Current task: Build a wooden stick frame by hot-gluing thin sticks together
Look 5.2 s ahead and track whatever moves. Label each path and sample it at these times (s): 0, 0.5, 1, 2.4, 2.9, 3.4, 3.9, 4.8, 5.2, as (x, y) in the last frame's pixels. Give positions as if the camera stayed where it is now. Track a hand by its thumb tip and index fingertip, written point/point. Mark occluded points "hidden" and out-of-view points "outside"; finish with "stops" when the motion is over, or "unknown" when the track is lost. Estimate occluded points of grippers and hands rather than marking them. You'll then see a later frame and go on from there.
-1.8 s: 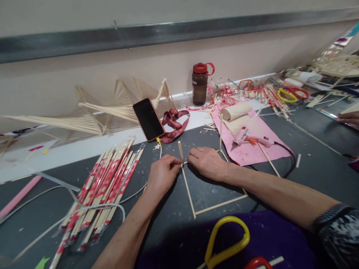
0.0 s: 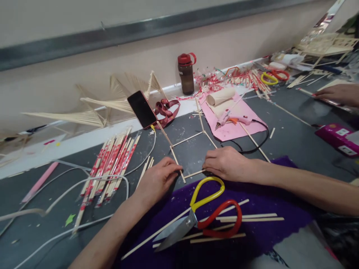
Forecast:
pink hot glue gun: (230, 117) (230, 117) (230, 117) (230, 117) (230, 117) (229, 115) (240, 93) (206, 108) (175, 123)
wooden stick frame: (194, 151) (193, 154) (193, 153) (193, 149) (192, 148) (193, 149) (193, 148) (191, 150) (186, 153)
left hand: (178, 173)/(183, 170) (178, 176)/(184, 173) (176, 174)/(181, 171) (173, 169)/(179, 167) (175, 169)/(178, 165) (174, 168)/(178, 165) (175, 168)/(178, 165) (172, 167)/(177, 160) (169, 169)/(174, 162)
right hand: (207, 169)/(207, 170) (199, 171)/(199, 173) (199, 171)/(202, 173) (197, 170)/(198, 170) (202, 156)/(203, 155) (238, 118)/(239, 118) (247, 103)/(246, 98) (215, 117)/(213, 123) (191, 160)/(181, 139)

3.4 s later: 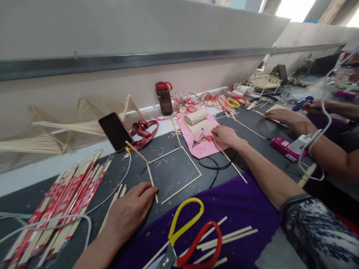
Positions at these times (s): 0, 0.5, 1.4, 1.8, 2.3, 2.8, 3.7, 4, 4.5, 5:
pink hot glue gun: (205, 134) (211, 116) (179, 135) (149, 151) (170, 168) (180, 174) (178, 181) stops
wooden stick frame: (173, 171) (173, 171) (170, 173) (164, 178) (167, 174) stops
right hand: (213, 137)/(214, 137) (218, 125)/(217, 120) (187, 143)/(187, 148) (166, 187)/(156, 166) (179, 179)/(176, 173) (185, 180)/(184, 175) (184, 187)/(190, 186) stops

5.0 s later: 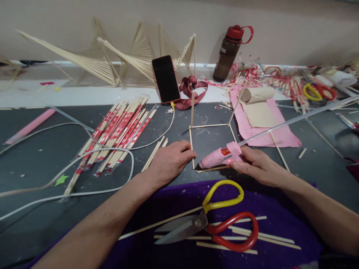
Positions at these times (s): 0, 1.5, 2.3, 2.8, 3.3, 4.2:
pink hot glue gun: (222, 155) (225, 160) (225, 159) (237, 138) (244, 128) (234, 138)
right hand: (233, 165)/(235, 166) (237, 171)/(243, 177) (236, 171)/(241, 174) (251, 148)/(241, 140) (262, 137)/(251, 135) (257, 169)/(238, 149)

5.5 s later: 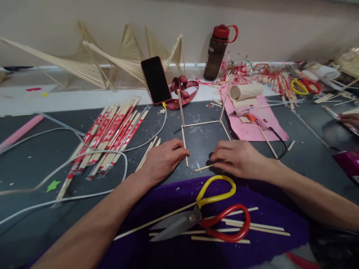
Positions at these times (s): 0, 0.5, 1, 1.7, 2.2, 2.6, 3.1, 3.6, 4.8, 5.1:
thin wooden stick: (214, 165) (208, 165) (208, 165) (209, 164) (207, 163) (212, 161) stops
left hand: (186, 156)/(189, 155) (186, 155)/(189, 155) (186, 156)/(189, 155) (186, 156)/(189, 155) (190, 166)/(189, 154) stops
right hand: (217, 164)/(215, 162) (204, 166)/(205, 167) (203, 166)/(204, 167) (204, 165)/(204, 168) (203, 165)/(203, 165) (239, 151)/(236, 152) (235, 160)/(231, 157) (244, 151)/(238, 153) (239, 157)/(231, 152) (238, 160)/(230, 152)

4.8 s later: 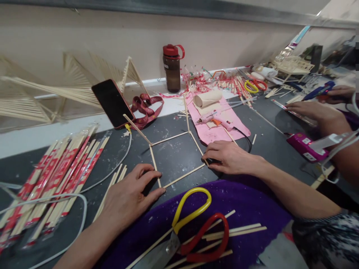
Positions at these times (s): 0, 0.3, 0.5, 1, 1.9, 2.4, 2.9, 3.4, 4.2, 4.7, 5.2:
thin wooden stick: (185, 176) (185, 177) (184, 178) (183, 178) (185, 175) (184, 175) (196, 168) (198, 167) stops
left hand: (163, 188)/(161, 176) (163, 189)/(162, 177) (162, 193)/(163, 175) (162, 190)/(164, 190) (163, 190)/(164, 191) (161, 188)/(159, 187) (198, 171)/(196, 170) stops
right hand: (211, 165)/(204, 161) (210, 169)/(202, 162) (208, 172)/(202, 167) (206, 170)/(202, 169) (209, 167)/(201, 164) (206, 165)/(204, 166) (203, 163)/(202, 163) (202, 164)/(203, 164) (202, 165)/(201, 166) (225, 162)/(227, 165) (232, 147)/(231, 149)

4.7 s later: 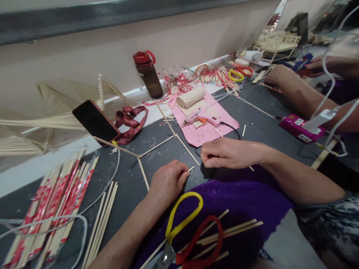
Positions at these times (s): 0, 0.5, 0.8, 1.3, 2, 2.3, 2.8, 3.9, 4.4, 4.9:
pink hot glue gun: (201, 117) (201, 117) (201, 117) (201, 117) (201, 117) (201, 115) (204, 107) (206, 140) (206, 144) (207, 144)
right hand: (208, 166)/(211, 167) (209, 151)/(208, 153) (179, 105)/(186, 111) (176, 113)/(175, 118) (209, 116)/(209, 112) (205, 120)/(210, 120) (211, 115)/(210, 111) (213, 148)/(214, 152) (212, 149)/(218, 153) (212, 149)/(220, 152)

